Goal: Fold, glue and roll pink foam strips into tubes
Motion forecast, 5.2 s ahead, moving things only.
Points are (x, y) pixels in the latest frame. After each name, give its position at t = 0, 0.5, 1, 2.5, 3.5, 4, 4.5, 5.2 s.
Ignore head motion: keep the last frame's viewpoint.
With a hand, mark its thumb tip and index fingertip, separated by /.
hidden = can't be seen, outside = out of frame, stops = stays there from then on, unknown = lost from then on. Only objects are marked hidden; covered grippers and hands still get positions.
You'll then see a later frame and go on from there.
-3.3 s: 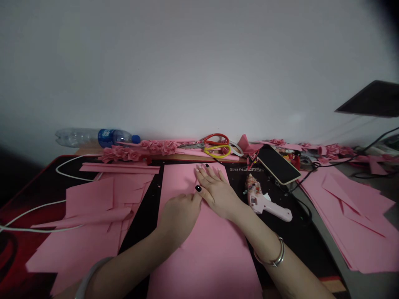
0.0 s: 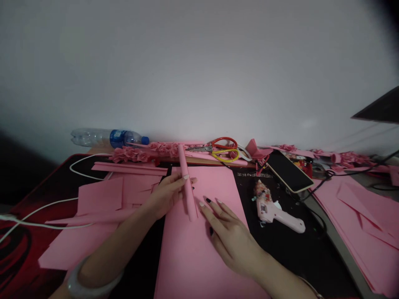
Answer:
rolled pink foam tube: (187, 183) (186, 183) (185, 184) (184, 185) (184, 185) (185, 186) (185, 187) (184, 192)
left hand: (187, 177)/(190, 176) (187, 177)/(190, 175) (185, 175)/(188, 175) (185, 174)/(188, 176) (184, 175)/(188, 175) (186, 176)/(188, 177) (187, 176)/(190, 177) (193, 181)/(192, 187)
right hand: (218, 231)/(200, 204) (219, 242)/(198, 223) (218, 243)/(197, 223) (217, 258)/(185, 240) (206, 263)/(184, 243) (211, 238)/(203, 213) (225, 208)/(233, 185) (226, 187)/(225, 174)

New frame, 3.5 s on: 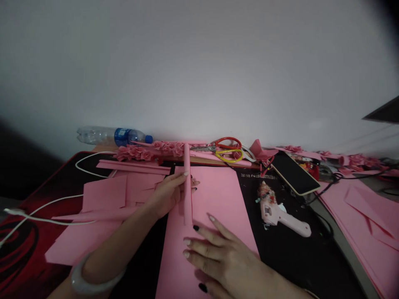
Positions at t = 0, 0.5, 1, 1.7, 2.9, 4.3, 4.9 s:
rolled pink foam tube: (188, 184) (188, 185) (188, 187) (188, 192) (218, 180) (222, 179) (225, 178)
left hand: (188, 174)/(192, 175) (190, 175)/(192, 177) (191, 176)/(193, 177) (197, 181)/(196, 187) (201, 185)/(198, 179) (196, 183)/(197, 177) (194, 180)/(198, 174)
right hand: (209, 264)/(187, 243) (214, 240)/(206, 214) (229, 209)/(237, 186) (230, 188)/(229, 174) (230, 181)/(232, 178) (225, 185)/(229, 184) (229, 181)/(232, 184)

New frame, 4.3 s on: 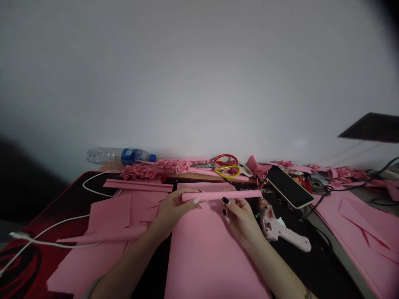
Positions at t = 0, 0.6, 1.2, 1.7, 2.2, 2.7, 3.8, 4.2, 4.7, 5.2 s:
rolled pink foam tube: (222, 195) (224, 193) (234, 200) (234, 200) (232, 199) (228, 197) (217, 188) (211, 185) (211, 185) (214, 192)
left hand: (199, 200)/(199, 193) (197, 197)/(199, 191) (204, 210)/(209, 204) (203, 208)/(207, 204) (203, 207)/(205, 201) (200, 203)/(201, 197) (189, 191)/(188, 186) (183, 187)/(181, 180) (183, 189)/(181, 180) (183, 188)/(193, 188)
right hand: (225, 200)/(229, 200) (228, 197)/(231, 199) (215, 209)/(219, 202) (216, 205)/(219, 210) (219, 204)/(218, 209) (224, 201)/(222, 205) (241, 189)/(238, 194) (245, 187)/(242, 187) (253, 185)/(245, 189) (251, 185)/(252, 196)

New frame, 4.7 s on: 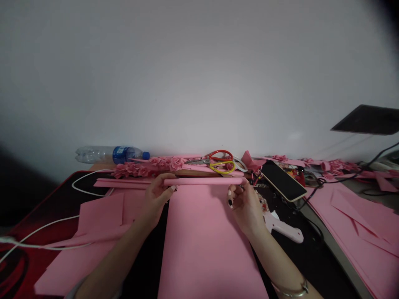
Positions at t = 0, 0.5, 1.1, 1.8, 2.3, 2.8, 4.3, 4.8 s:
rolled pink foam tube: (204, 181) (208, 188) (197, 216) (165, 183) (159, 184) (159, 187) hidden (171, 190)
bunch of narrow folded pink foam strips: (129, 184) (129, 184) (129, 184) (129, 184) (129, 184) (140, 179) (263, 203) (253, 199)
left hand: (176, 185)/(174, 177) (175, 185)/(187, 185) (199, 211)/(207, 219) (167, 178)/(174, 181) (159, 178)/(165, 173) (161, 181)/(165, 180) unknown
right hand: (246, 180)/(238, 183) (244, 180)/(246, 191) (229, 187)/(223, 185) (197, 199)/(185, 196) (157, 186)/(160, 185) (168, 181)/(162, 184) (223, 194)/(227, 205) (232, 189)/(232, 192)

